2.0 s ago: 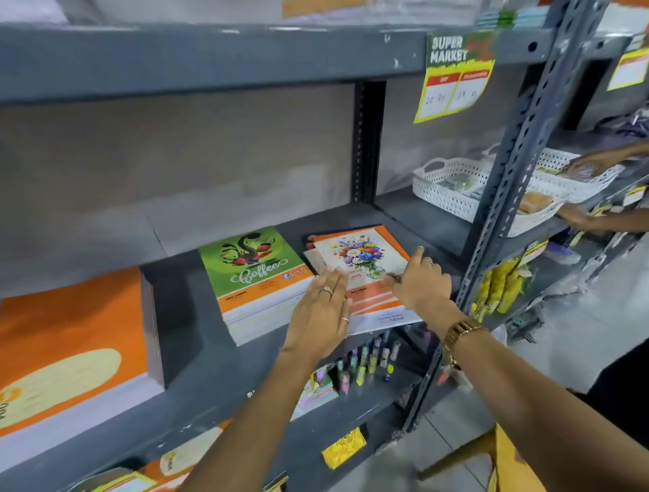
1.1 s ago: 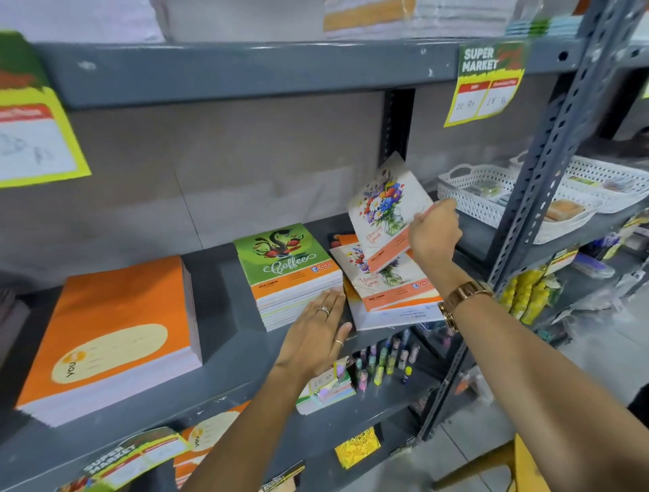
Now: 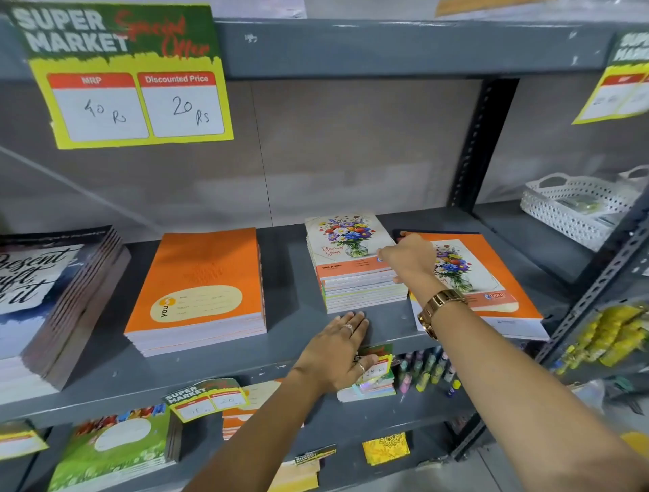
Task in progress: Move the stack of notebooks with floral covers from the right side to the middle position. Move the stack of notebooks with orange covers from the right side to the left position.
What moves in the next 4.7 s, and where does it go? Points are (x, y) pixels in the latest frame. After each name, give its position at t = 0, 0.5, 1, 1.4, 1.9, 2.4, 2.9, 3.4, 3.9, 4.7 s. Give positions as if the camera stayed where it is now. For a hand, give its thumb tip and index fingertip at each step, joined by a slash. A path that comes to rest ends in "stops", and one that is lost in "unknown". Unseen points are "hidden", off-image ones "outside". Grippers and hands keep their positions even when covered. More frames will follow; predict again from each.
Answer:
floral cover notebook: (461, 273) (461, 273) (459, 273) (458, 259) (438, 183) (345, 237) (349, 243) stops
orange cover notebooks: (479, 273) (479, 273) (479, 273) (479, 273) (479, 273) (479, 273) (479, 273) (479, 273) (489, 274) (508, 263)
left hand: (375, 354)/(369, 312) (382, 341)/(374, 307) (418, 336)/(410, 303) (416, 334)/(407, 302) (380, 341)/(377, 306) (363, 355)/(356, 316) (363, 354)/(355, 316) (412, 329)/(400, 299) (453, 312)/(433, 291) (446, 307)/(442, 297)
right hand: (382, 251)/(389, 254) (395, 239)/(410, 246) (450, 285)/(503, 280) (465, 266)/(503, 251) (462, 178)/(482, 159) (388, 226)/(401, 226) (394, 239)/(407, 226) (462, 255)/(476, 252) (485, 297)/(519, 301) (542, 273)/(539, 281)

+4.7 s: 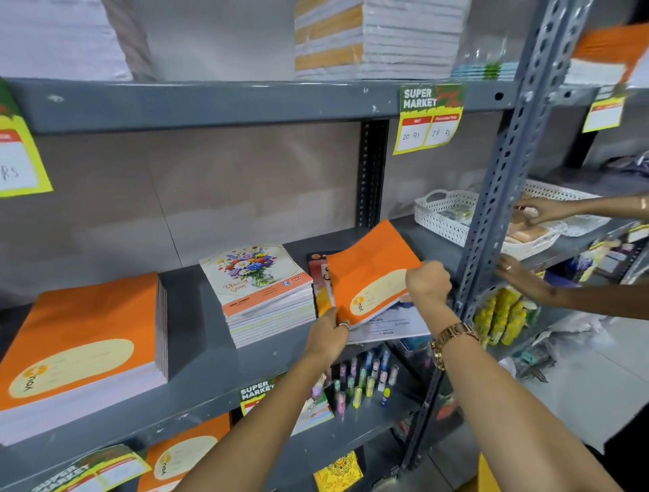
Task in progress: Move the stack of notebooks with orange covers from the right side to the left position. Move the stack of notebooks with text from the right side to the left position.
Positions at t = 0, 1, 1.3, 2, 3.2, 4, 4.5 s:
orange cover notebooks: (373, 272) (101, 270) (43, 328) (59, 336) (78, 332) stops
"Present is a gift" text notebooks: (377, 309) (377, 309) (377, 309) (377, 309) (363, 292) (362, 245) (211, 229)
left hand: (346, 319)/(345, 310) (65, 321)/(74, 309) (6, 378)/(7, 376) outside (331, 318)/(324, 326) (321, 288)/(326, 268) (160, 286)/(159, 266)
right hand: (419, 275)/(416, 282) (183, 285)/(187, 281) (124, 332)/(135, 334) (121, 338)/(161, 331) (395, 305)/(420, 298) (406, 268)/(421, 269) (275, 242)/(294, 245)

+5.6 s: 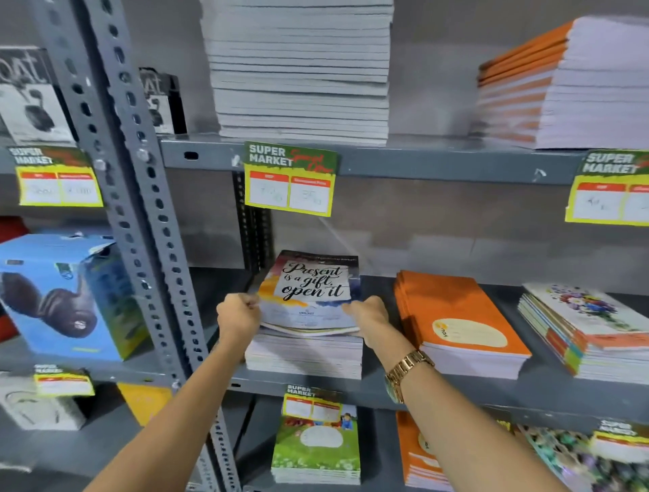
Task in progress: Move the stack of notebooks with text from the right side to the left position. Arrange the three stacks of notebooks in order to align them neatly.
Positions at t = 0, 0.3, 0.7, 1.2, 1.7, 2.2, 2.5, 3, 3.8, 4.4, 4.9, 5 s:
left hand: (248, 309)/(256, 302) (244, 322)/(254, 329) (292, 330)/(285, 307) (294, 332)/(280, 328) (290, 334)/(284, 315) (298, 341)/(285, 312) (339, 345)/(322, 307) (429, 342)/(424, 312) (431, 344)/(440, 316) (429, 350)/(438, 316) (430, 349)/(437, 320) (434, 349)/(437, 320)
right hand: (345, 306)/(358, 308) (349, 317)/(356, 311) (324, 332)/(330, 307) (329, 335)/(331, 310) (329, 336)/(330, 310) (339, 344)/(350, 302) (399, 349)/(410, 310) (495, 347)/(498, 319) (500, 349)/(489, 324) (512, 357)/(491, 321) (514, 360)/(492, 321) (510, 355)/(502, 320)

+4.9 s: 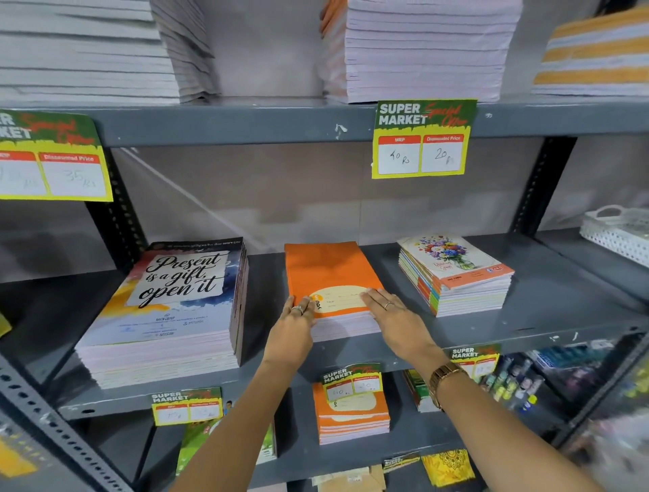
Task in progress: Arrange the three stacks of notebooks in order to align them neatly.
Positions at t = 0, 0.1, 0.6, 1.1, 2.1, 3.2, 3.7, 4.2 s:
left hand: (306, 321)/(313, 290) (309, 320)/(312, 290) (394, 296)/(383, 270) (456, 285)/(444, 263) (455, 296)/(426, 264) (469, 294)/(442, 271) (450, 284)/(447, 261) (454, 283)/(444, 263)
right hand: (383, 314)/(363, 282) (379, 310)/(370, 279) (469, 297)/(471, 265) (495, 271)/(485, 276) (497, 278)/(507, 260) (497, 287)/(500, 278) (506, 269)/(486, 270) (506, 266)/(486, 275)

